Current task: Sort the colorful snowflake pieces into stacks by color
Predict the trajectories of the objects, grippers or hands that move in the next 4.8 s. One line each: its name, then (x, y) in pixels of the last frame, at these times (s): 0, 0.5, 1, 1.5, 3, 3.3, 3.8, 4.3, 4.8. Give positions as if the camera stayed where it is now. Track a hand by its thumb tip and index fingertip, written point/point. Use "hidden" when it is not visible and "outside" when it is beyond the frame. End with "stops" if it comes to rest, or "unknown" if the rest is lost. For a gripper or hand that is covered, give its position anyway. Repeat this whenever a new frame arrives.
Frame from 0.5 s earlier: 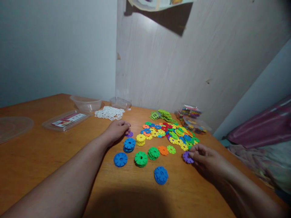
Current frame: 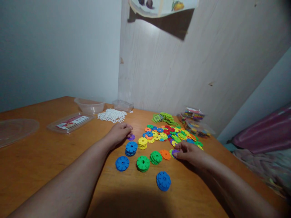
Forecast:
purple snowflake piece: (176, 153) (176, 153) (170, 150) (166, 152) (163, 147) stops
orange snowflake piece: (165, 154) (165, 154) (165, 154) (165, 154) (162, 149) stops
lime green snowflake piece: hidden hidden hidden hidden hidden hidden hidden (174, 138) (163, 146)
right hand: (174, 154)/(176, 152) (174, 155)/(179, 151) (168, 151)/(172, 151) (165, 158)/(167, 155) (184, 139)/(184, 140) (182, 142)/(181, 141) (180, 139)/(181, 143) (178, 139)/(177, 142) (167, 150)/(166, 153)

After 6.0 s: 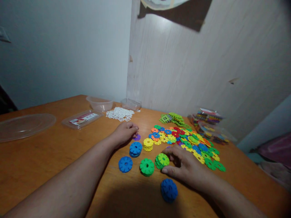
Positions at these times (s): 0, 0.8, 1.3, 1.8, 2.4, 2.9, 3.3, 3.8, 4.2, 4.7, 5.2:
lime green snowflake piece: (163, 159) (175, 148) (170, 149) stops
green snowflake piece: hidden hidden hidden hidden hidden hidden (187, 144) (180, 164) (175, 171) stops
blue snowflake piece: hidden hidden hidden hidden hidden hidden hidden hidden hidden (201, 145) (190, 147)
right hand: (164, 170)/(164, 157) (174, 153)/(175, 147) (172, 153)/(174, 148) (186, 149)/(188, 145) (186, 146)/(189, 148) unknown

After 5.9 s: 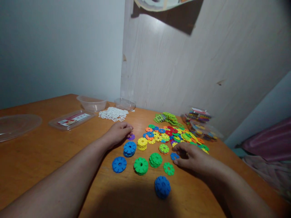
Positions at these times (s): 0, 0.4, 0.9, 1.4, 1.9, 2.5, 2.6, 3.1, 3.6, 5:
green snowflake piece: hidden hidden (193, 144) (168, 159) (168, 165) (168, 165) (168, 165) (168, 165) hidden hidden
green snowflake piece: hidden hidden hidden hidden hidden hidden hidden (196, 143) (169, 165) (169, 166)
right hand: (177, 160)/(175, 154) (198, 145)/(199, 147) (191, 146)/(195, 145) (171, 167)/(170, 159) (181, 159)/(180, 157) (202, 152)/(201, 149) (202, 153)/(201, 149) (197, 142)/(198, 146) (172, 166)/(170, 162) (199, 160)/(204, 160)

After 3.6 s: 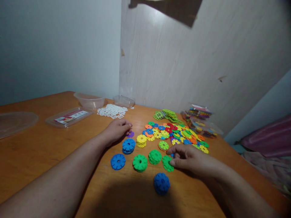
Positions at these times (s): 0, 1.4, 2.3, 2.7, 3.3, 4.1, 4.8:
green snowflake piece: hidden hidden (196, 157) (195, 157) (170, 161) stops
green snowflake piece: hidden hidden hidden hidden (207, 161) (188, 161) (174, 161)
right hand: (172, 163)/(169, 159) (199, 157)/(204, 157) (197, 161)/(200, 160) (192, 159)/(199, 159) (168, 154)/(172, 157) (204, 156)/(213, 160) (175, 152)/(179, 158)

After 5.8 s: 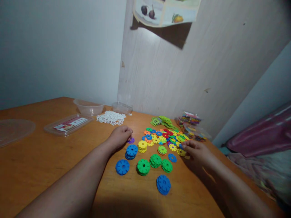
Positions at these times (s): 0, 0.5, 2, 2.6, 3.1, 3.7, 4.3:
right hand: (181, 147)/(184, 149) (184, 138)/(183, 135) (170, 155)/(173, 161) (170, 167)/(169, 164) (171, 169)/(170, 164) (171, 169)/(168, 163) (172, 176)/(171, 168)

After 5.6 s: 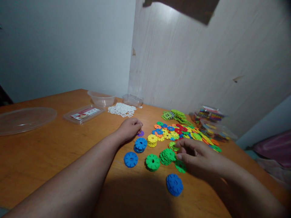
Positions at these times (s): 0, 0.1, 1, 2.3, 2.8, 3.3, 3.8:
green snowflake piece: (181, 167) (181, 167) (181, 167) (170, 150) (167, 154) stops
blue snowflake piece: hidden hidden hidden hidden (186, 156) (185, 156) (184, 165)
right hand: (178, 156)/(178, 153) (176, 159)/(177, 157) (177, 156)/(178, 157) (175, 145)/(176, 148) (186, 140)/(189, 144) (186, 159)/(190, 158) (199, 143)/(200, 143)

